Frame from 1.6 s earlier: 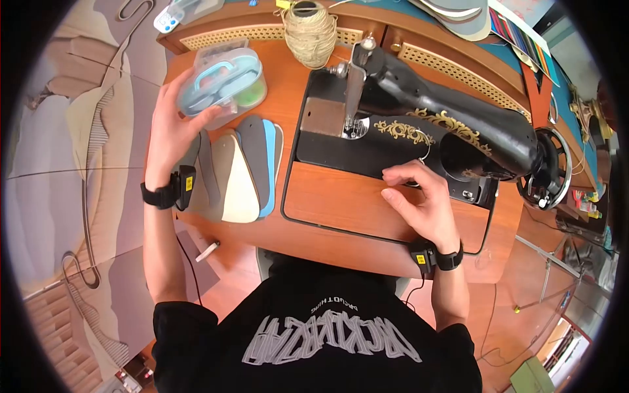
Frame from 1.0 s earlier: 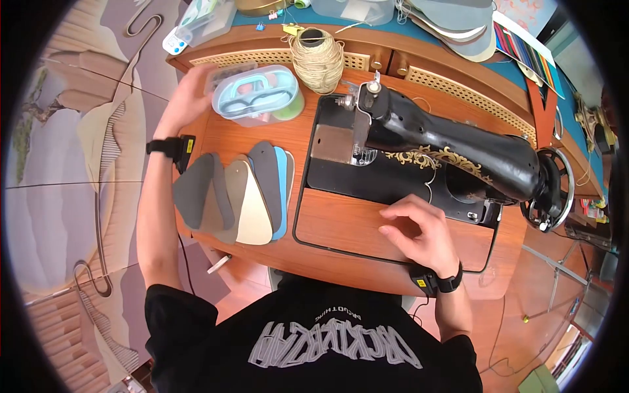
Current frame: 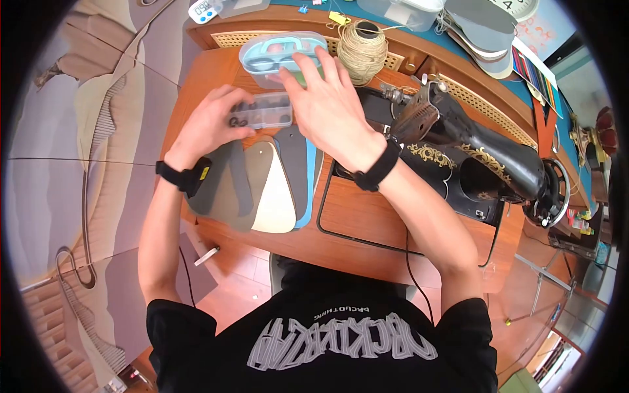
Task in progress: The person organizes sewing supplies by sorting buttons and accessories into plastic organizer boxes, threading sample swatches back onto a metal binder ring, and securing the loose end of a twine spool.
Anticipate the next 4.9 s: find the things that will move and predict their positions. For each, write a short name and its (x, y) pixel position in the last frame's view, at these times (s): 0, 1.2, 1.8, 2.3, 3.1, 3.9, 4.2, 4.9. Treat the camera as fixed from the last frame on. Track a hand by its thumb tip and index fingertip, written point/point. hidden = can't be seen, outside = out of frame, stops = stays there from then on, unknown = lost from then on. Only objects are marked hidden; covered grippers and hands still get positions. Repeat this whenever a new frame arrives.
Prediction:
small clear compartment box: (261, 111) (276, 94) stops
metal binder ring: hidden (433, 203) (428, 186) (427, 178) (437, 164) stops
dark green leather swatch: (208, 184) (208, 184) (216, 155) (208, 153) (402, 194) (412, 205) (406, 206) (405, 213)
left hand: (244, 133)/(247, 104) (376, 202)/(384, 175) (219, 162)/(204, 146) (208, 155)/(204, 145) (411, 169)/(411, 160) (414, 175)/(420, 162) (414, 180)/(413, 176) (412, 184)/(408, 184)
right hand: (306, 105)/(291, 71) (443, 177)/(446, 161) (424, 207)/(424, 185) (414, 199)/(421, 196) (436, 170)/(436, 168) (430, 176)/(432, 170) (425, 183)/(429, 177) (431, 165)/(427, 159)

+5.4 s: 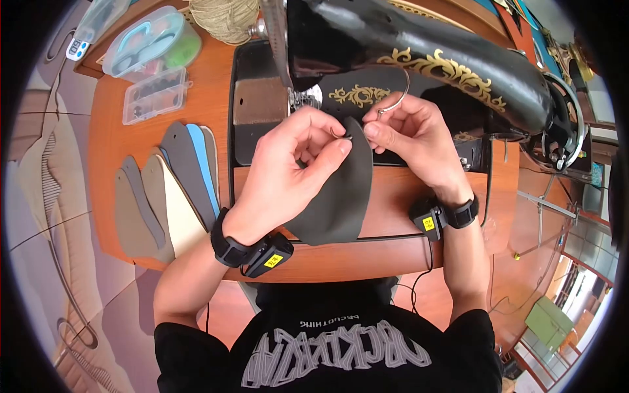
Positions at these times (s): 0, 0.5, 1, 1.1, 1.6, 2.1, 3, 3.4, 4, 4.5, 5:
metal binder ring: (381, 112) (381, 106) (381, 105) (380, 106) (375, 116) (378, 112) (378, 118) (366, 133) (370, 128) (362, 132) (361, 136)
dark green leather swatch: (339, 192) (339, 186) (325, 181) (323, 182) (322, 186) (333, 187) (352, 199) (354, 206) (329, 195) (346, 202) (352, 204)
taupe leather swatch: (132, 221) (132, 221) (128, 206) (124, 201) (233, 155) (263, 146) (306, 184) (300, 176) (247, 195) (308, 187) (295, 194)
left hand: (341, 147)/(334, 136) (339, 156)/(319, 140) (131, 204)/(121, 201) (127, 208)/(120, 205) (205, 199)/(201, 191) (224, 182)/(218, 160) (309, 216)/(339, 181) (324, 203)/(317, 177) (254, 215)/(234, 197) (307, 201)/(299, 171) (324, 208)/(327, 178)
right hand: (366, 130)/(366, 121) (369, 116)/(369, 110) (367, 118)/(367, 113) (367, 118)/(366, 112) (364, 132)/(365, 122) (364, 127)/(369, 121) (364, 135)/(365, 123) (356, 153)/(355, 137) (357, 149)/(357, 135) (353, 152)/(351, 138) (353, 155)/(348, 137)

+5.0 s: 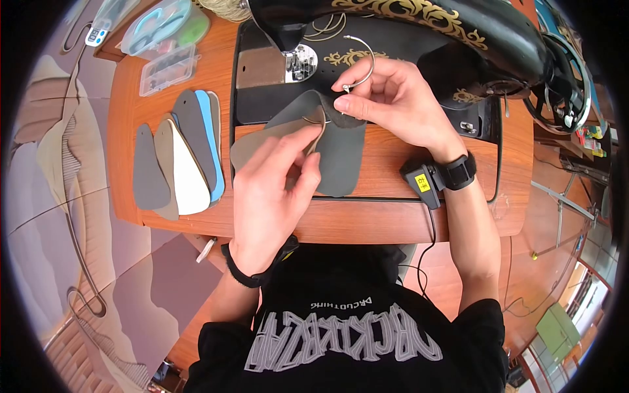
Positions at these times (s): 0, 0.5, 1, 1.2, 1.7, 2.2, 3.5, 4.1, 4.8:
metal binder ring: (347, 87) (361, 78) (359, 76) (356, 79) (352, 80) (351, 80) (354, 82) (349, 85) (346, 87)
dark green leather swatch: (340, 155) (348, 160) (347, 159) (346, 161) (350, 163) stops
taupe leather swatch: (280, 140) (294, 146) (292, 145) (293, 147) (310, 155) (318, 159) hidden hidden hidden
gray leather swatch: (149, 171) (149, 171) (139, 156) (179, 150) (276, 129) (282, 129) (276, 160) (297, 160) (314, 172)
khaki leather swatch: (165, 153) (165, 153) (165, 153) (165, 153) (165, 153) (165, 153) (153, 157) (233, 135) (264, 133)
left hand: (312, 159)/(314, 128) (190, 161)/(168, 143) (140, 164)/(135, 166) (167, 159)/(163, 159) (265, 148)/(256, 140) (281, 159)/(276, 145) (160, 171)/(154, 164) (250, 160)/(256, 135) (268, 170)/(291, 142)
right hand: (339, 105)/(335, 90) (346, 92)/(351, 85) (345, 91)/(351, 84) (342, 95)/(349, 88) (339, 97)/(345, 90) (338, 97)/(345, 89) (341, 101)/(349, 92) (339, 103)/(344, 93) (336, 106)/(343, 96)

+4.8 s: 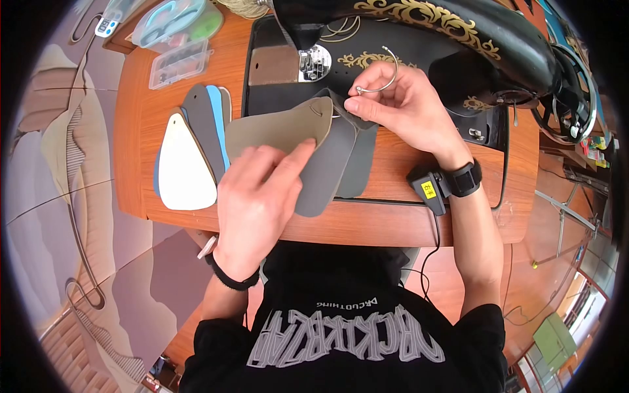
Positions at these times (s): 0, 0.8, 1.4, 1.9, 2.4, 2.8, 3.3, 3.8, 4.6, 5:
gray leather swatch: (327, 172) (331, 180) stops
khaki leather swatch: (280, 131) (278, 160) (281, 161) (284, 161) (307, 162) (321, 162) (321, 165) (334, 151) (337, 144) (343, 143)
brown leather swatch: hidden (199, 155) (188, 152) (181, 133) (270, 130) (282, 134) (284, 135) (287, 158) (308, 158) (321, 158)
cream leather swatch: (184, 167) (173, 155) (168, 173) (168, 173) (168, 173) (168, 173) (168, 173) (168, 173) (250, 129) (267, 131)
left hand: (278, 168)/(303, 142) (186, 168)/(168, 147) (187, 160)/(171, 147) (171, 157)/(166, 151) (262, 161)/(256, 146) (285, 174)/(285, 150) (284, 174)/(287, 150) (212, 162)/(193, 144) (259, 160)/(259, 149) (285, 167)/(289, 149)

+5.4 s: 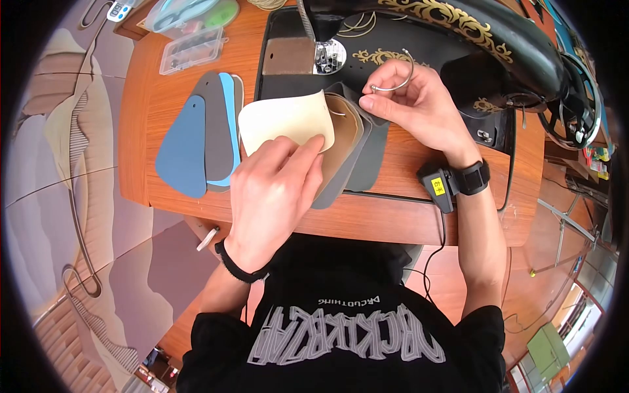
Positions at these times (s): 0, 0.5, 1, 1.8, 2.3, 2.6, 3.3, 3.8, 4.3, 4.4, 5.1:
gray leather swatch: (343, 175) (343, 176) (344, 176) (338, 184) (339, 184) (337, 185) (337, 187) (346, 175) (339, 187) stops
brown leather swatch: (340, 145) (343, 143) (345, 143) (328, 177) (328, 178) (329, 176) (335, 169) (352, 149) (355, 143) stops
cream leather swatch: (285, 121) (285, 120) (286, 121) (294, 147) (294, 148) (308, 149) (337, 145) (282, 112) (271, 110) (269, 110) (275, 110)
steel blue leather swatch: (183, 150) (183, 150) (183, 150) (189, 130) (191, 129) (270, 120) (294, 134) (302, 135) (299, 154) stops
charcoal gray leather swatch: (216, 126) (216, 126) (216, 126) (216, 126) (216, 126) (216, 126) (216, 126) (216, 126) (216, 126) (204, 115) (197, 120)
left hand: (306, 158)/(316, 141) (308, 158)/(331, 125) (304, 159)/(331, 121) (201, 144)/(185, 126) (189, 147)/(185, 134) (260, 145)/(257, 120) (295, 166)/(307, 142) (323, 188)/(330, 155) (227, 136)/(208, 111) (216, 136)/(195, 117) (194, 134)/(192, 125)

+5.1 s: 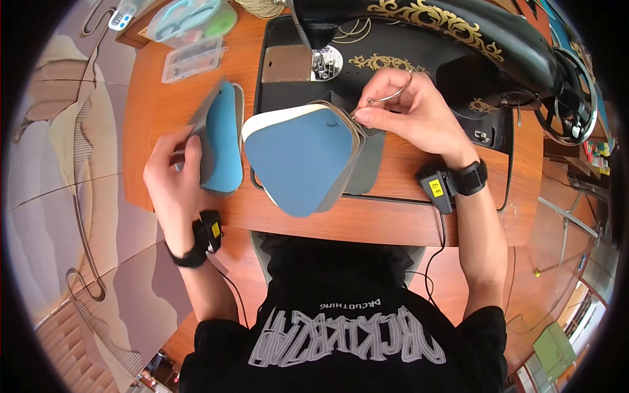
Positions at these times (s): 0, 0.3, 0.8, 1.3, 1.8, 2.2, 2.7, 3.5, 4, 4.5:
cream leather swatch: (273, 117) (259, 118) (268, 116) stops
steel blue leather swatch: (299, 159) (311, 161) (320, 176) stops
charcoal gray leather swatch: (200, 128) (268, 133) (283, 141) (283, 141) (282, 139) (285, 139) (280, 140) (284, 140) (280, 141) hidden
left hand: (197, 141)/(194, 132) (254, 165)/(252, 148) (271, 179)/(280, 162) (272, 178)/(284, 161) (272, 177)/(283, 158) (269, 178)/(282, 158) (270, 179)/(281, 161) (273, 185)/(285, 160) (271, 179)/(282, 160) unknown

